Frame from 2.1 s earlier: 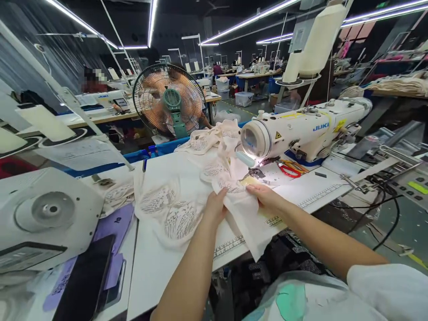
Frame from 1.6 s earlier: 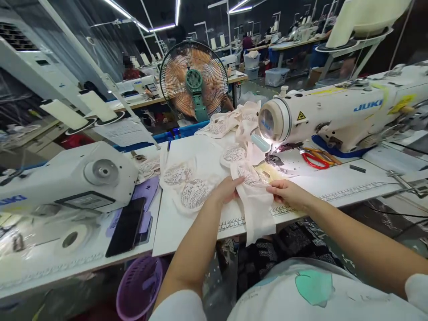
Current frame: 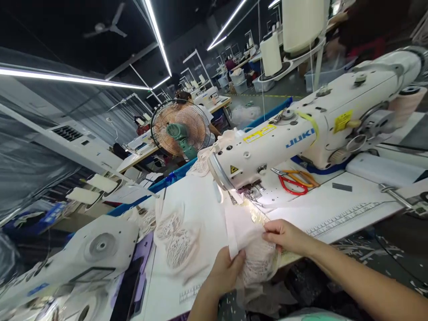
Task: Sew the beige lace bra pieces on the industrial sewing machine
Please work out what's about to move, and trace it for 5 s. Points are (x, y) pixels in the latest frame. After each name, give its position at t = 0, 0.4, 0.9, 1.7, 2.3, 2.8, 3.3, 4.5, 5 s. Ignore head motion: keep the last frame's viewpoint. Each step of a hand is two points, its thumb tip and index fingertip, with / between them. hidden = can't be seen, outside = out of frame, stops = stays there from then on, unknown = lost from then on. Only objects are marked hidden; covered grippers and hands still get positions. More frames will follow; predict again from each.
beige lace bra piece: (249, 243) (250, 239) (256, 237) (267, 253) (274, 245) (280, 239) (289, 263) (293, 272) (292, 275)
left hand: (247, 251)/(254, 250) (248, 243)/(246, 239) (259, 234)/(251, 250) (282, 267)/(280, 256) unknown
right hand: (261, 238)/(275, 240) (263, 240)/(272, 241) (262, 234)/(273, 237) (282, 247)/(283, 251) (282, 216)/(276, 209) (287, 295)/(275, 292) unknown

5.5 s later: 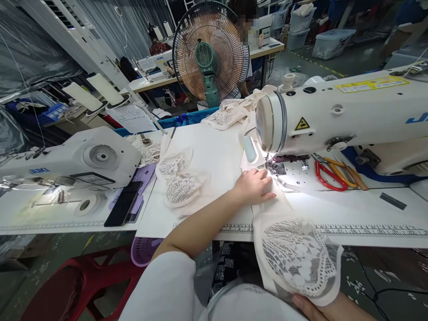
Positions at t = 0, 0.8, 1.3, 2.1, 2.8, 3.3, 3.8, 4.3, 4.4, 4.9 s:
beige lace bra piece: (293, 250) (291, 248) (287, 241) (271, 221) (260, 214) (256, 212) (250, 205) (239, 215) (241, 217) (247, 218)
left hand: (276, 196)/(270, 180) (272, 194)/(270, 182) (270, 192)/(269, 179) (271, 193)/(269, 189) (271, 188)/(268, 182) (272, 189)/(271, 180) (266, 183)/(266, 172) (256, 193)/(269, 189) (258, 197)/(271, 195) (274, 218)/(280, 203)
right hand: (299, 305)/(278, 262) (300, 305)/(280, 265) (287, 292)/(266, 256) (263, 252)/(250, 248) (255, 226)/(240, 208) (250, 219)/(247, 217) (244, 206)/(249, 210) (262, 216)/(251, 209) (280, 201)/(265, 195) (295, 214)/(280, 208)

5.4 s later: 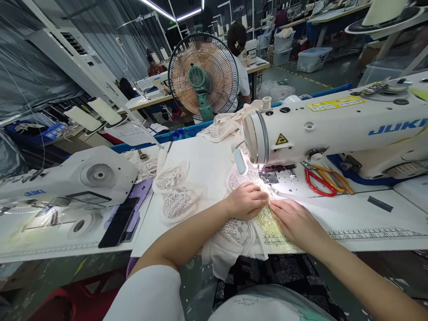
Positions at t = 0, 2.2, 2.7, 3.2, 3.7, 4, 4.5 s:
beige lace bra piece: (239, 223) (230, 199) (239, 208) (253, 212) (254, 208) (255, 206) (252, 200)
left hand: (263, 209)/(268, 205) (248, 198)/(249, 198) (253, 180)/(250, 187) (249, 195)/(253, 187) (251, 196)/(257, 183) (250, 193)/(258, 180) (247, 182)/(251, 177)
right hand: (277, 216)/(268, 207) (270, 205)/(263, 198) (254, 227)/(247, 221) (276, 207)/(268, 209) (277, 204)/(266, 200) (276, 203)/(266, 198) (277, 202)/(268, 201)

